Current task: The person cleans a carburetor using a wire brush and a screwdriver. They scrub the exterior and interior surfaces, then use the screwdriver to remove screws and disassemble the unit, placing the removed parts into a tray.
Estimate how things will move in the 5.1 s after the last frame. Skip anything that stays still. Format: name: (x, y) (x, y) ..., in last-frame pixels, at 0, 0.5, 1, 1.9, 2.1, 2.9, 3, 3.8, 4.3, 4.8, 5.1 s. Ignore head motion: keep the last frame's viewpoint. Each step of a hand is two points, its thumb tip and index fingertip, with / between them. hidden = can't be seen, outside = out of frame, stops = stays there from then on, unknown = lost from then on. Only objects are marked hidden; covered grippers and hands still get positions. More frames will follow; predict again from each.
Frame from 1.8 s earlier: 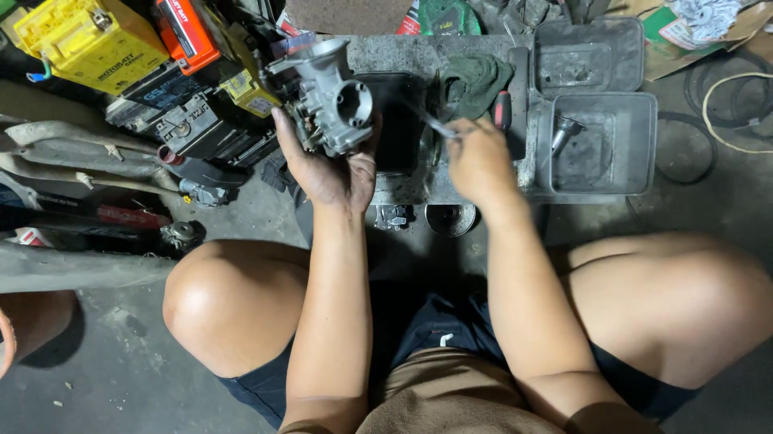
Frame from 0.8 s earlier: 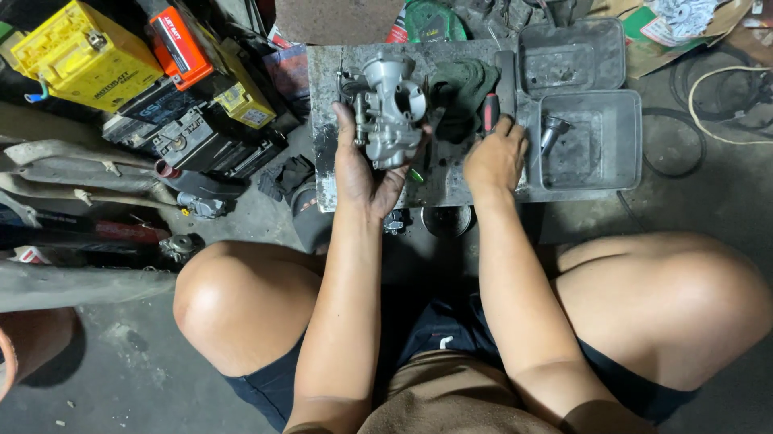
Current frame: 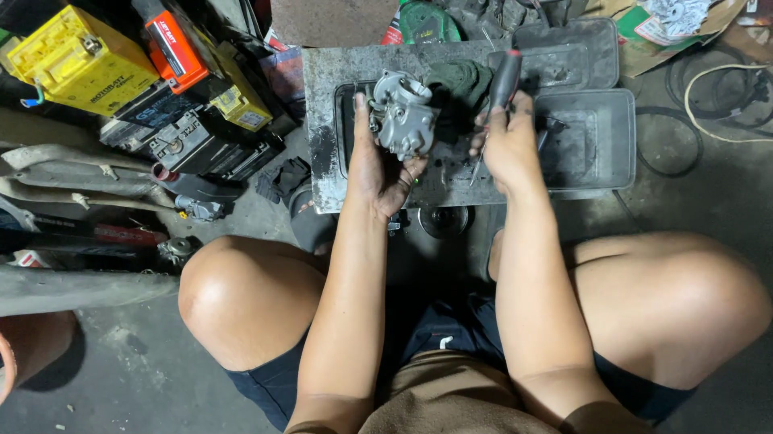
silver metal carburetor: (402, 116) (439, 119) (453, 118) (449, 140) (447, 138) (457, 133) (458, 133) (456, 137) (460, 136) (467, 171) (459, 168)
red and black screwdriver: (499, 102) (483, 100) (492, 106) (467, 112) (461, 108) (575, 98) (560, 102) (528, 117) (537, 119) (519, 120) (513, 134)
left hand: (356, 90)/(414, 114) (392, 101)/(458, 124) (407, 97)/(473, 129) (457, 184)/(443, 102) (447, 177)/(437, 104) (467, 174)/(446, 104) (466, 174)/(450, 104) (458, 177)/(448, 110) (470, 174)/(455, 108) (472, 212)/(457, 146) (466, 205)/(452, 143)
right hand: (498, 111)/(501, 98) (429, 165)/(476, 128) (443, 148)/(483, 108) (446, 158)/(457, 110) (443, 158)/(456, 111) (549, 115)/(525, 126) (536, 111)/(511, 127) (483, 121)/(484, 142) (484, 125)/(493, 146) (476, 134)/(490, 159) (468, 144)/(480, 167)

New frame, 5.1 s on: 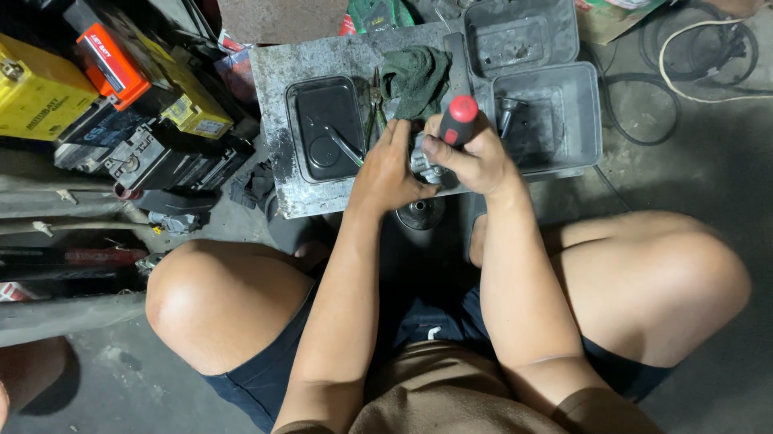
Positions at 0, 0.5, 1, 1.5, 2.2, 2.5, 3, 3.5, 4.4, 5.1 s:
red and black screwdriver: (455, 125) (450, 141) (443, 135) (448, 143) (446, 143) (457, 139) (461, 143) (448, 137) stops
left hand: (435, 196)/(414, 133) (427, 183)/(412, 120) (425, 196)/(412, 137) (426, 184)/(423, 121) (429, 184)/(421, 116) (430, 183)/(421, 116) (429, 182)/(421, 119) stops
right hand: (419, 137)/(436, 159) (406, 148)/(437, 167) (405, 149)/(430, 168) (402, 151)/(433, 169) (416, 149)/(414, 148) (467, 133)/(438, 144) (445, 141)/(434, 152) (468, 124)/(428, 134) (457, 131)/(419, 141) (463, 123)/(457, 121)

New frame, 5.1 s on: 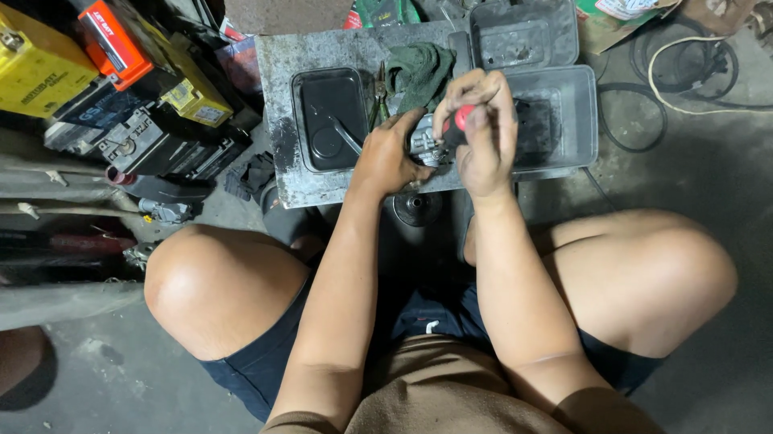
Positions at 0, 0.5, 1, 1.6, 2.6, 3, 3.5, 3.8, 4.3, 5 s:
red and black screwdriver: (458, 127) (462, 121) (466, 137) (472, 133) (460, 131) (459, 135) (461, 134) (478, 132) (489, 137) (468, 130)
right hand: (478, 108)/(469, 108) (479, 108)/(470, 103) (506, 124)/(451, 127) (481, 122)/(478, 117) (449, 133)/(455, 123) (472, 125)/(459, 119) (481, 123)/(452, 122) (469, 132)/(469, 118) (479, 139)/(478, 128) (516, 103)/(449, 122)

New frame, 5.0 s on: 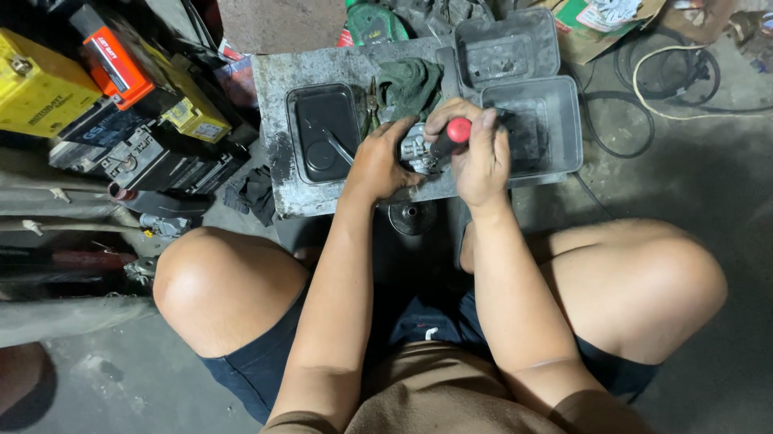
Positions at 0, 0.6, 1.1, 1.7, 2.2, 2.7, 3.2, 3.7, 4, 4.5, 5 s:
right hand: (494, 112)/(433, 132) (461, 130)/(466, 111) (485, 117)/(446, 122) (491, 118)/(455, 128) (507, 111)/(454, 120) (494, 133)/(467, 109) (469, 121)/(454, 117) (485, 114)/(446, 120) (462, 128)/(452, 120) (486, 112)/(444, 121) (491, 109)/(445, 122)

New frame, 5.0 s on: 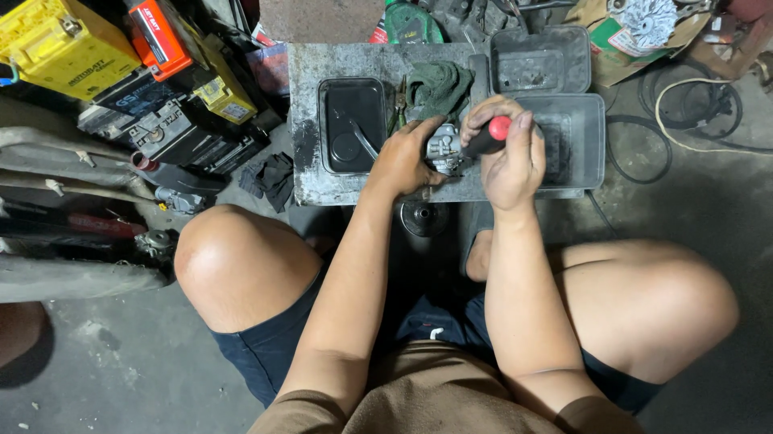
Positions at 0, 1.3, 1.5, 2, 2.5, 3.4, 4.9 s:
silver metal carburetor: (443, 149) (440, 149) (442, 149) (441, 148) (442, 148) (446, 142) (485, 158)
red and black screwdriver: (484, 141) (474, 146) (487, 142) (483, 139) (491, 139) (507, 124) (574, 97)
left hand: (441, 183)/(443, 119) (443, 182)/(445, 119) (442, 183)/(443, 120) (443, 182)/(443, 119) (444, 181)/(443, 118) (442, 174)/(449, 113) (476, 195)/(480, 129)
right hand: (529, 114)/(481, 123) (479, 128)/(485, 128) (519, 105)/(477, 132) (500, 123)/(462, 129) (520, 115)/(473, 138) (488, 125)/(486, 131) (587, 51)/(553, 101)

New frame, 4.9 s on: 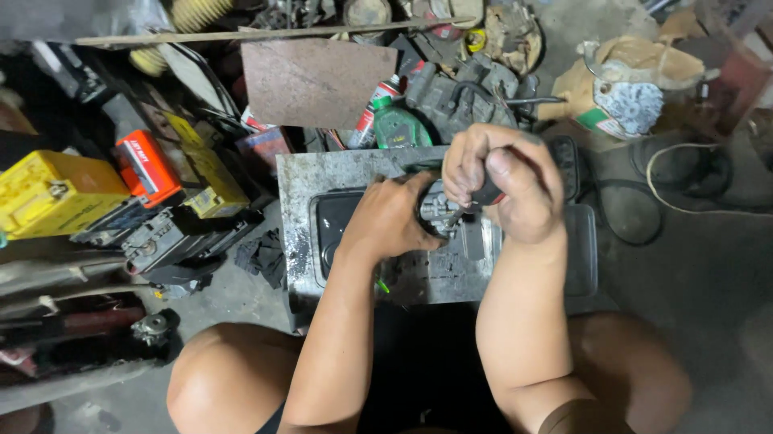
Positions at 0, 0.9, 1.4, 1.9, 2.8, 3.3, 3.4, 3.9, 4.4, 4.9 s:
silver metal carburetor: (440, 210) (436, 196) (429, 197) (419, 187) (415, 172) stops
red and black screwdriver: (487, 190) (514, 185) (477, 181) (453, 182) (449, 160) (451, 161) (447, 156) (455, 151) (450, 143) (441, 148)
left hand: (434, 247)/(432, 181) (432, 232)/(434, 160) (431, 231)/(421, 169) (421, 220)/(410, 165) (417, 203)/(412, 150) (416, 204)/(408, 146) stops
right hand: (488, 157)/(472, 188) (501, 173)/(481, 186) (459, 167)/(450, 175) (468, 165)/(446, 173) (486, 142)/(441, 139) (445, 160)/(467, 133) (455, 145)/(450, 135) (488, 134)/(443, 130) (445, 136)/(458, 124) (468, 130)/(425, 133)

